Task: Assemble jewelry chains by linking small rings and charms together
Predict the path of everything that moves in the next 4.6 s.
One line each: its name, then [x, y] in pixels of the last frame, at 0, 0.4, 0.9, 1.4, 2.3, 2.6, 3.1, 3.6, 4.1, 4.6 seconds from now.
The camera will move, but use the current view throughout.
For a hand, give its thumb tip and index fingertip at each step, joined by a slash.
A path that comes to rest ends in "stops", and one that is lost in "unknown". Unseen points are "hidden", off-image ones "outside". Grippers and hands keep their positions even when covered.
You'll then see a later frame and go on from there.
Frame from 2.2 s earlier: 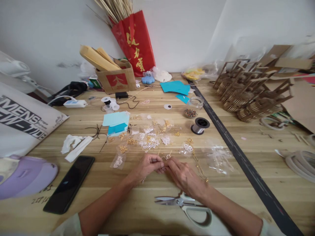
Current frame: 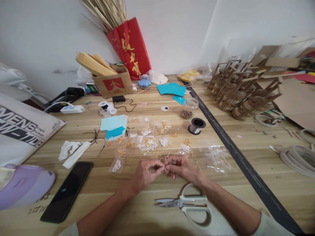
left hand: [164, 168]/[166, 172] [164, 167]/[166, 173] [163, 167]/[166, 172] [163, 166]/[164, 171] [163, 166]/[164, 170] [164, 166]/[164, 169] [163, 166]/[164, 169] [163, 165]/[163, 167] stops

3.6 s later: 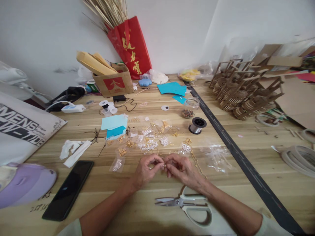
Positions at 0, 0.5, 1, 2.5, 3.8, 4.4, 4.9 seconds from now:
right hand: [166, 166]/[164, 167] [165, 166]/[165, 166] [165, 167]/[166, 168] [167, 162]/[169, 165] [163, 168]/[166, 170] [162, 172]/[164, 173] [163, 165]/[164, 168]

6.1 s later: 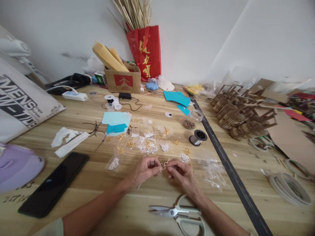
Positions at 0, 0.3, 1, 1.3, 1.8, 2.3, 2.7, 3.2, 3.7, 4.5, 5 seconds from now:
thin gold chain with small charm: [163, 168] [163, 168] [162, 172] [162, 173] stops
left hand: [164, 169]/[160, 172] [163, 170]/[159, 172] [160, 175]/[162, 176] [161, 176]/[162, 178] [163, 177]/[161, 180] [164, 174]/[161, 177] [164, 174]/[161, 176] [164, 174]/[161, 177] [161, 172]/[162, 177] [165, 177]/[163, 179] [164, 175]/[163, 179]
right hand: [168, 168]/[166, 170] [167, 169]/[167, 172] [165, 170]/[165, 174] [164, 171]/[165, 175] [163, 171]/[164, 174] [164, 172]/[163, 173] [165, 172]/[166, 176] [163, 171]/[166, 177] [164, 172]/[164, 177] [165, 175]/[164, 179] [165, 175]/[164, 179]

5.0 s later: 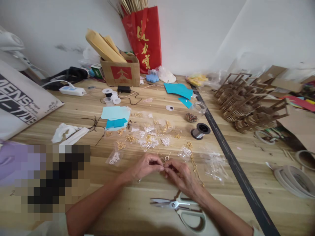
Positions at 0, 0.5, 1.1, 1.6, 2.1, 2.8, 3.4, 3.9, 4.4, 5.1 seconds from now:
right hand: [166, 169]/[165, 173] [166, 168]/[164, 172] [166, 168]/[164, 171] [167, 170]/[162, 172] [168, 170]/[161, 171] [168, 166]/[166, 167] stops

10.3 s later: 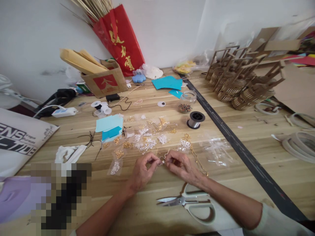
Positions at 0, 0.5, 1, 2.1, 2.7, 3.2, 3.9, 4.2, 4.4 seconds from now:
left hand: [159, 161]/[159, 165] [158, 158]/[159, 163] [162, 163]/[163, 159] [161, 165]/[161, 167] [162, 163]/[160, 165] [163, 163]/[164, 163] [162, 162]/[160, 164] [162, 162]/[160, 165] [162, 163]/[161, 166]
right hand: [168, 165]/[169, 168] [168, 163]/[169, 166] [166, 164]/[168, 167] [163, 164]/[166, 168] [163, 162]/[165, 163] [165, 159]/[167, 164] [165, 158]/[168, 163] [163, 164]/[163, 163] [163, 164]/[165, 165]

